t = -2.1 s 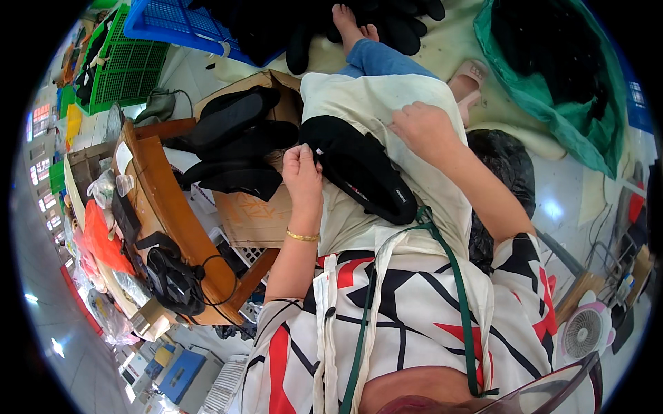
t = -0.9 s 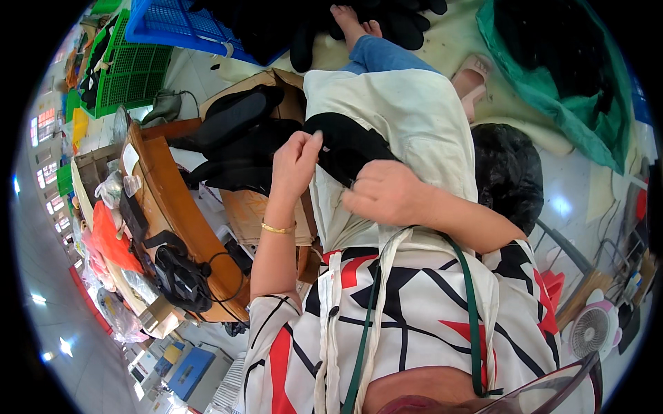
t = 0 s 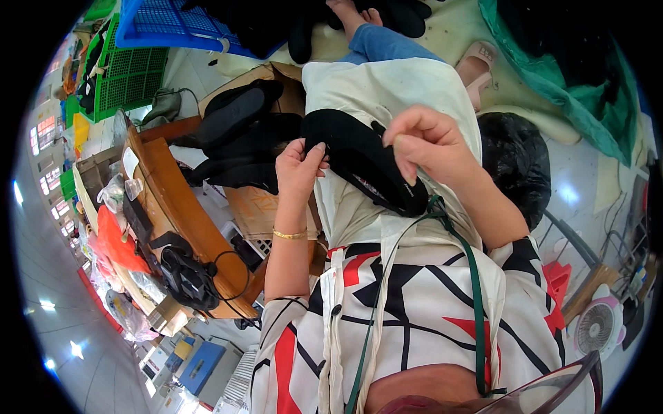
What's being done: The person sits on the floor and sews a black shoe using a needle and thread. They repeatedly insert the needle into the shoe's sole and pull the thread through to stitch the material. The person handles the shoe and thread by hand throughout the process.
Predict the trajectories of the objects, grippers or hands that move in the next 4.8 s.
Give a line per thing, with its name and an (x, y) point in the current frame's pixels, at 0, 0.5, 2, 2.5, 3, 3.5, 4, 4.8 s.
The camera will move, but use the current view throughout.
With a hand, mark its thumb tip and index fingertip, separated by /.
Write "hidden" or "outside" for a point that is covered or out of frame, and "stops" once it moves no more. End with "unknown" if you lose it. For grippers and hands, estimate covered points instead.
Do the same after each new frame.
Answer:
sewing needle with black thread: (381, 128) (340, 145) (337, 141) (331, 136) (378, 98) (427, 63) (364, 108) (328, 122)
left hand: (322, 143)/(320, 148) (325, 143)/(325, 146) (327, 140)/(324, 146) (327, 139)/(330, 145) (317, 130)/(330, 142) (316, 130)/(331, 144) (320, 142)/(324, 156) (344, 149)/(325, 129)
right hand: (390, 143)/(380, 141) (352, 147)/(352, 148) (351, 145)/(350, 142) (340, 137)/(344, 132) (325, 127)/(330, 126) (426, 50)/(424, 52) (376, 120)/(371, 116) (337, 100)/(334, 110)

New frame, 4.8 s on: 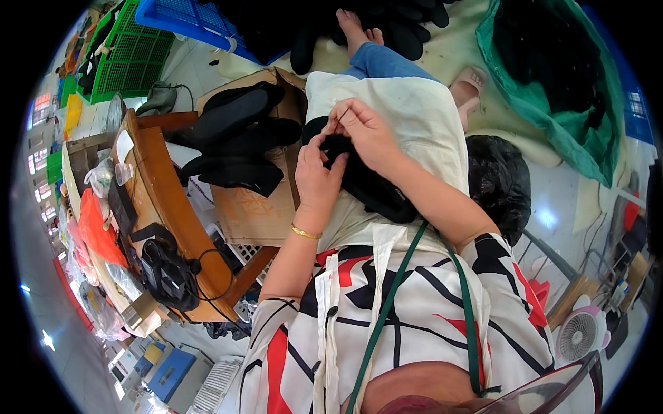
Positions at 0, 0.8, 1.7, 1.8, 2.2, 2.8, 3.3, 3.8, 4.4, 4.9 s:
black fabric shoe: (363, 178) (357, 215) (366, 207) (365, 207) (363, 208) (371, 202) (371, 204) (372, 208) (365, 207) (374, 206)
sewing needle with black thread: (331, 127) (374, 169) (388, 186) (382, 180) (378, 173) (420, 152) (428, 165) (404, 168) (379, 170) (407, 153)
left hand: (340, 157)/(325, 136) (360, 165)/(372, 154) (372, 180)/(367, 183) (372, 181)/(366, 184) (371, 173)/(368, 171) (368, 171)/(362, 174) (381, 169)/(368, 163) (390, 182)/(380, 185) (376, 166)/(376, 170) (379, 178)/(376, 180)
right hand: (342, 107)/(338, 117) (377, 174)/(374, 183) (403, 192)/(402, 188) (398, 184)/(398, 180) (388, 176)/(387, 173) (423, 154)/(425, 152) (433, 177)/(431, 175) (399, 263)/(397, 259) (392, 177)/(392, 173) (411, 158)/(413, 154)

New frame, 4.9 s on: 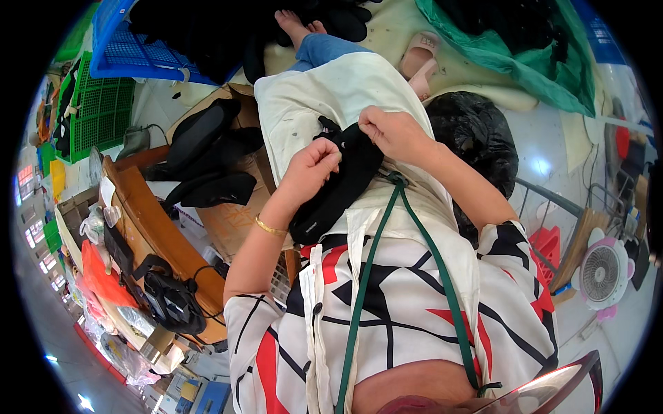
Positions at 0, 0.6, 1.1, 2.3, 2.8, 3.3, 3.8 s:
black fabric shoe: (342, 183) (334, 184) (335, 184) (337, 183) (336, 185) (347, 175) (345, 166)
sewing needle with black thread: (360, 124) (351, 125) (389, 95) hidden hidden (396, 98) hidden
small scissors on green strap: (388, 174) (388, 174) (388, 174) (360, 145) (360, 160) (391, 153) (391, 153)
left hand: (339, 155)/(338, 158) (340, 146)/(338, 143) (345, 145)/(343, 141) (343, 138)/(342, 140) (341, 140)/(339, 141) (344, 173)/(336, 172) (349, 178)/(337, 168)
right hand: (366, 127)/(367, 124) (361, 127)/(361, 124) (385, 79)/(382, 69) (362, 150)/(370, 142) (363, 163)/(370, 149) (410, 82)/(408, 84) (362, 152)/(361, 141)

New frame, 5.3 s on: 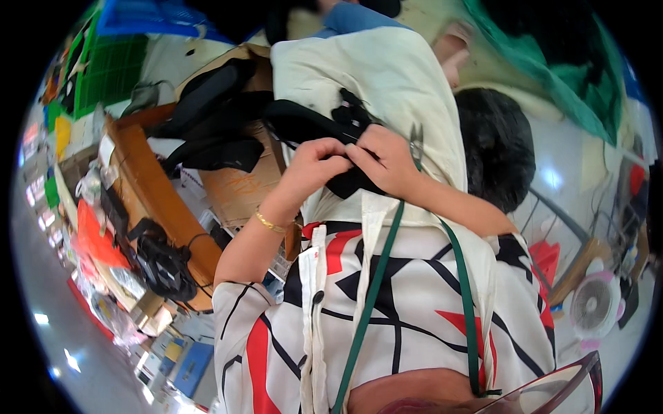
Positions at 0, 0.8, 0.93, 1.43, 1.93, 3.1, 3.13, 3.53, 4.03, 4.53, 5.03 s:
black fabric shoe: (316, 132) (313, 133) (313, 134) (312, 133) (345, 113) hidden hidden hidden hidden hidden hidden
sewing needle with black thread: hidden hidden hidden hidden hidden (441, 97) (441, 97) (367, 117) (352, 98) (344, 135) (362, 114)
small black bow with rhinestone: hidden hidden hidden hidden hidden hidden hidden (330, 122) (312, 137) (339, 140) (326, 146)
left hand: (347, 162)/(348, 161) (364, 164)/(350, 156) (363, 161)/(352, 154) (364, 161)/(356, 155) (347, 139)/(342, 128) (343, 112)/(338, 105) (344, 111)/(339, 103) (326, 130)/(323, 120) (317, 137)/(315, 127) (344, 150)/(337, 127) (338, 151)/(337, 140)
right hand: (351, 150)/(365, 154) (363, 147)/(378, 150) (364, 141)/(379, 149) (365, 139)/(374, 130) (400, 119)/(388, 118) (467, 84)/(461, 89) (458, 88)/(452, 92) (371, 108)/(370, 115) (360, 114)/(360, 111) (352, 138)/(352, 132) (371, 123)/(366, 120)

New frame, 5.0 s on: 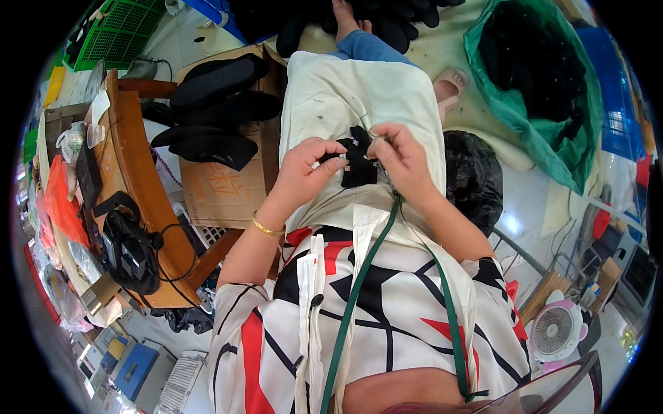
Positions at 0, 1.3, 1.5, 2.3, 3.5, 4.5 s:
black fabric shoe: (214, 149) (214, 149) (214, 149) (214, 149) (214, 149) (252, 137)
sewing needle with black thread: (370, 135) (355, 182) (356, 183) (352, 173) (363, 145) (381, 137)
small black bow with rhinestone: (330, 157) (357, 192) (359, 192) (342, 177) hidden hidden
left hand: (341, 164)/(342, 154) (346, 192)/(348, 180) (347, 193)/(348, 182) (350, 182)/(349, 173) (251, 135)/(241, 129) (268, 151)/(254, 143)
right hand: (377, 144)/(372, 140) (363, 185)/(362, 182) (363, 187)/(364, 183) (365, 178)/(365, 170) (368, 150)/(368, 150) (383, 138)/(378, 144)

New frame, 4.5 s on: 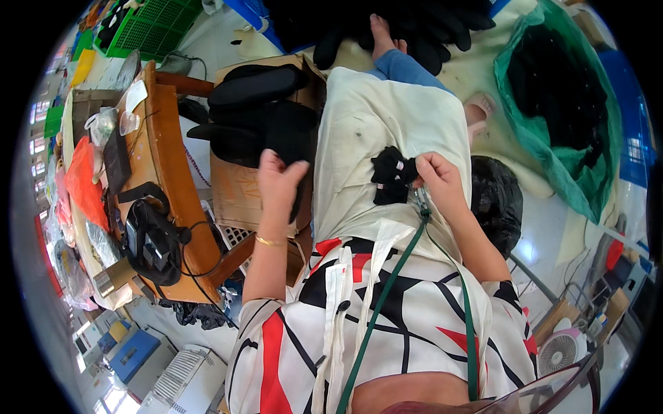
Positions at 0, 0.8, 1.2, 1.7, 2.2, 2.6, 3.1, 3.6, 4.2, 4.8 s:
black fabric shoe: (290, 145) (347, 164) (347, 166) (349, 165) (348, 166) (347, 167) (339, 175) (364, 131) (373, 148) (372, 138)
sewing needle with black thread: (415, 158) (384, 149) (366, 160) (367, 162) (369, 165) (368, 168) (388, 162) (413, 157) (472, 161) (401, 167)
small black bow with rhinestone: hidden (332, 159) (334, 166) (337, 166) (337, 168) (337, 168) (358, 175) (381, 163) (382, 165) (393, 171)
left hand: (305, 161)/(292, 151) (351, 151)/(355, 155) (352, 159)/(347, 167) (357, 157)/(358, 162) (357, 163)/(357, 168) (358, 161)/(358, 165) (378, 177)/(380, 167) (383, 177)/(381, 164) (395, 175)/(387, 167) (391, 166)/(395, 173)
right hand: (417, 160)/(412, 165) (387, 164)/(384, 161) (378, 171)/(374, 169) (380, 174)/(376, 171) (377, 173)/(376, 168) (376, 174)/(375, 167) (386, 160)/(388, 153) (424, 145)/(418, 153) (482, 149)/(477, 151) (411, 170)/(409, 166)

